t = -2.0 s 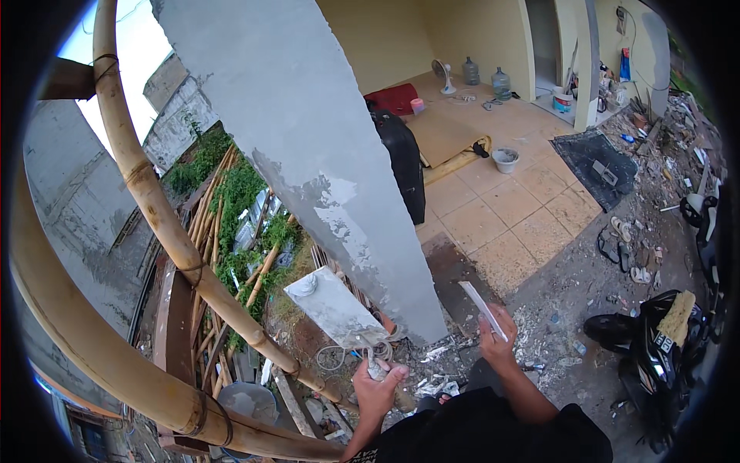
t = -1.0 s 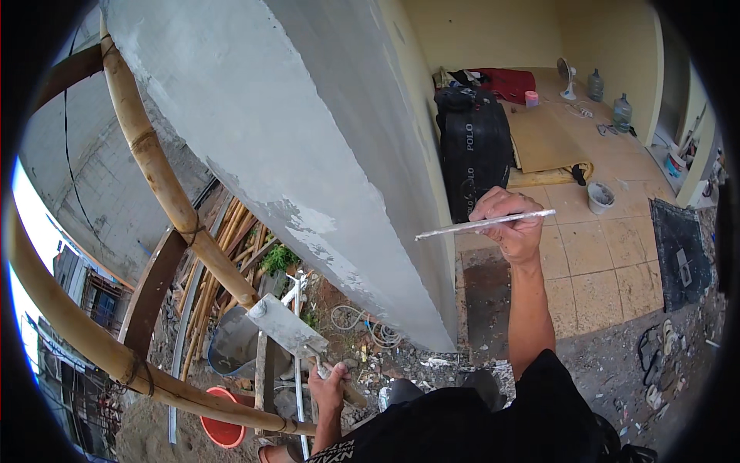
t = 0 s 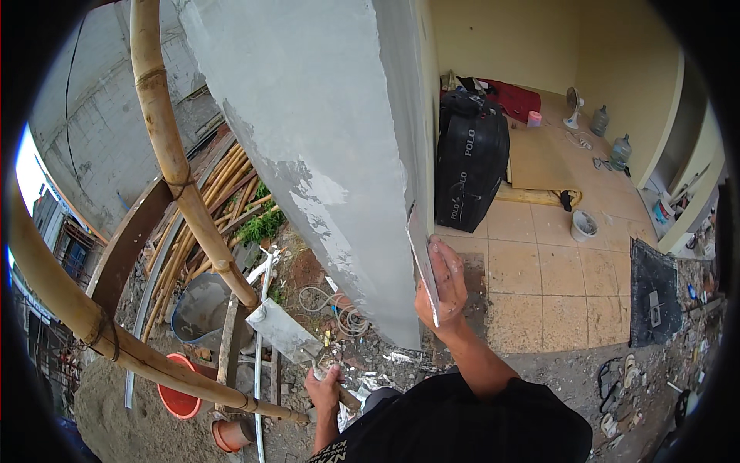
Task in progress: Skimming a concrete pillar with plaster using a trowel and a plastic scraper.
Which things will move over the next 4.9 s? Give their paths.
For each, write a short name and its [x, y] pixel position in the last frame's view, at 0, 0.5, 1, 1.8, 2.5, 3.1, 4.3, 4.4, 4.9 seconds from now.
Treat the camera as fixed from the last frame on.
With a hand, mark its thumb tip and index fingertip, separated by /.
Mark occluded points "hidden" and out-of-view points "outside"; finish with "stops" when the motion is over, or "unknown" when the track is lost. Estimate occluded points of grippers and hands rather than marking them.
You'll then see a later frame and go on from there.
metal plastering trowel: [283, 332] [285, 327] [284, 323] [277, 310] [270, 307] [270, 305] [265, 306] [266, 306] [265, 320]
pink plastic scraper: [422, 262] [420, 244] [426, 188] [426, 58] outside outside hidden hidden hidden
left hand: [336, 365]/[331, 368] [333, 360]/[329, 363] [331, 358]/[325, 359] [323, 346]/[319, 345] [316, 340]/[312, 336] [313, 336]/[312, 336] [310, 338]/[307, 333] [310, 337]/[307, 332] [300, 352]/[303, 356]
right hand: [430, 268]/[433, 244] [432, 262]/[431, 223] [436, 221]/[433, 175] [439, 144]/[437, 69] [436, 47]/outside outside unknown

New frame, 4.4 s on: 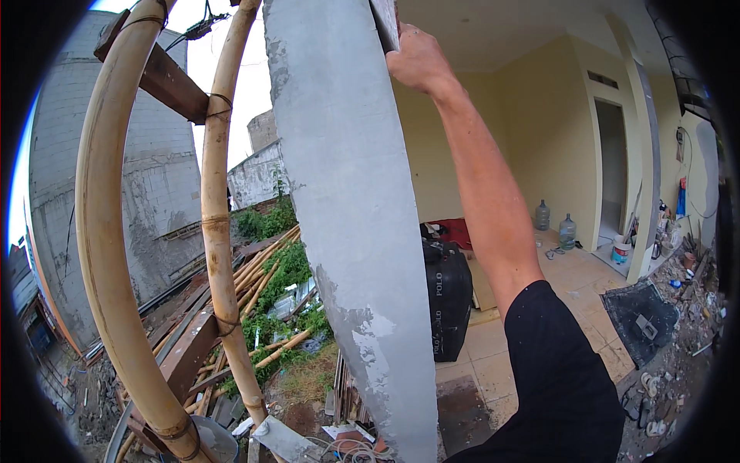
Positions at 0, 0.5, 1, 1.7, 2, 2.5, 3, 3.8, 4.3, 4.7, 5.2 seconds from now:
metal plastering trowel: [288, 442] [292, 452] outside outside outside [312, 422] [314, 421] [319, 419] [316, 412] [341, 383] [324, 388]
pink plastic scraper: [385, 20] [516, 151] outside [424, 455] [450, 432] [461, 79] [377, 39] [393, 41] [467, 109] [402, 319] [455, 178]
left hand: outside/[331, 462] outside outside outside outside outside unknown
right hand: [399, 56]/[386, 38] [512, 181]/[506, 168] outside [433, 455]/[411, 440] [463, 435]/[457, 414] [479, 87]/[472, 69] [397, 30]/[385, 14] [403, 29]/[395, 28] [480, 109]/[473, 102] [433, 326]/[436, 296] [477, 184]/[481, 166]

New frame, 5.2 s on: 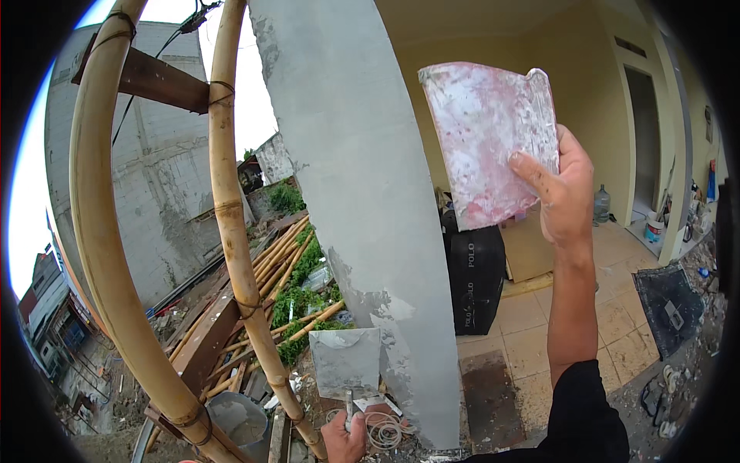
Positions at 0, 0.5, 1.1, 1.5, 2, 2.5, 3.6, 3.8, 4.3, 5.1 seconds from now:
metal plastering trowel: [346, 362] [324, 404] [302, 401] [305, 398] [311, 392] [321, 391] [321, 399] [321, 392] [324, 398] [337, 390]
pink plastic scraper: [490, 144] [414, 31] [389, 15] [390, 15] [396, 25] [405, 20] outside outside [410, 29] [419, 69]
left hand: [359, 413]/[359, 419] [359, 438]/[370, 449] [344, 438]/[347, 442] [344, 435]/[349, 441] [349, 428]/[356, 433] [361, 428]/[367, 434] [358, 431]/[367, 436] [360, 426]/[369, 433] [362, 434]/[370, 442] [373, 424]/[384, 434]
right hand: [516, 152]/[520, 131] [425, 22]/[414, 21] outside [408, 3]/[392, 1] [406, 18]/[394, 18] [416, 17]/[404, 17] outside outside [423, 26]/[415, 28] [428, 64]/[421, 63]

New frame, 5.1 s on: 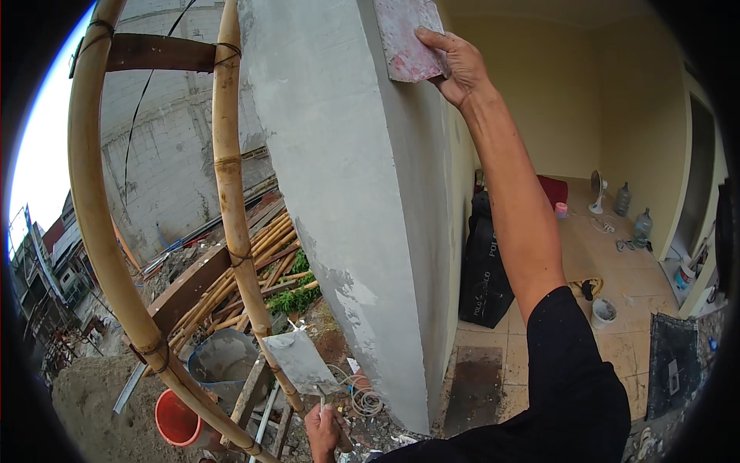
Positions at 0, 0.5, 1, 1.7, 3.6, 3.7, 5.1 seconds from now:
metal plastering trowel: [301, 362] [299, 366] [303, 365] [309, 352] [289, 366] [289, 368] [298, 377]
pink plastic scraper: [410, 38] [422, 63] [456, 71] [402, 419] [455, 127] [449, 127] [446, 265]
left hand: [326, 402]/[336, 415] [325, 408]/[335, 420] [326, 409]/[333, 419] [324, 416]/[331, 418] [318, 419]/[320, 420] [318, 419]/[319, 421] [323, 427]/[323, 430]
right hand: [418, 33]/[416, 31] [435, 63]/[433, 57] [473, 79]/[468, 70] [434, 443]/[429, 437] [459, 120]/[455, 129] [457, 117]/[452, 124] [454, 263]/[458, 262]

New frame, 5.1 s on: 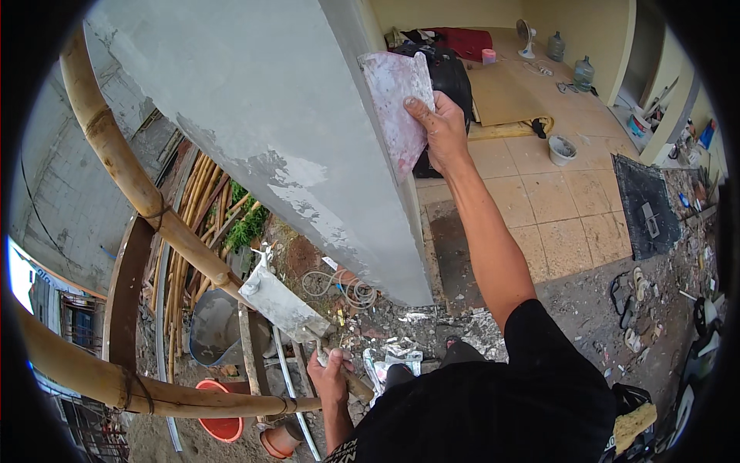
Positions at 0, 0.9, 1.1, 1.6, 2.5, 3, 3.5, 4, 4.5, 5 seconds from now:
metal plastering trowel: [284, 306] [293, 307] [295, 300] [298, 305] [292, 314] [295, 324] [296, 324] [306, 323] stops
pink plastic scraper: [399, 109] [426, 176] [432, 161] [430, 192] [428, 200] [408, 178] [396, 215] [413, 218] [416, 236] [421, 249]
left hand: [336, 348]/[338, 350] [343, 351]/[343, 354] [342, 349]/[342, 351] [341, 352]/[341, 354] [332, 359]/[332, 363] [339, 366]/[342, 372] [338, 367]/[340, 375] [343, 368]/[342, 372] [341, 367]/[339, 374] [338, 369]/[337, 375]
right hand: [408, 102]/[411, 102] [432, 170]/[438, 171] [439, 162]/[447, 163] [438, 190]/[447, 190] [436, 194]/[435, 185] [413, 178]/[417, 172] [406, 208]/[411, 200] [419, 218]/[426, 215] [423, 236]/[436, 236] [427, 252]/[441, 256]

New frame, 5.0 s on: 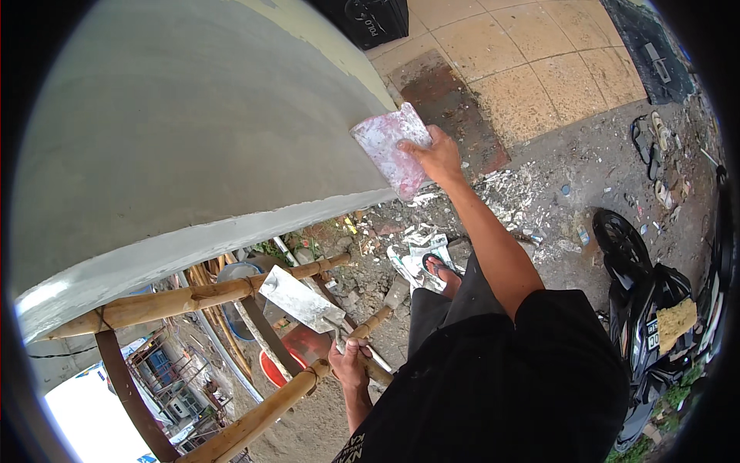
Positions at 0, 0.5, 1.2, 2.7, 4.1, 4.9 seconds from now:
metal plastering trowel: [302, 301] [301, 296] [311, 300] [468, 305] [331, 259] [344, 216]
pink plastic scraper: [393, 147] [386, 164] [423, 154] [464, 196] [439, 162] [416, 154]
left hand: [351, 338]/[355, 340] [351, 335]/[354, 336] [353, 342]/[356, 342] [417, 335]/[406, 329] [365, 277]/[370, 282] [371, 230]/[376, 232]
right hand: [401, 148]/[423, 145] [396, 162]/[411, 153] [430, 153]/[446, 152] [487, 188]/[498, 184] [445, 158]/[445, 144] [427, 156]/[423, 145]

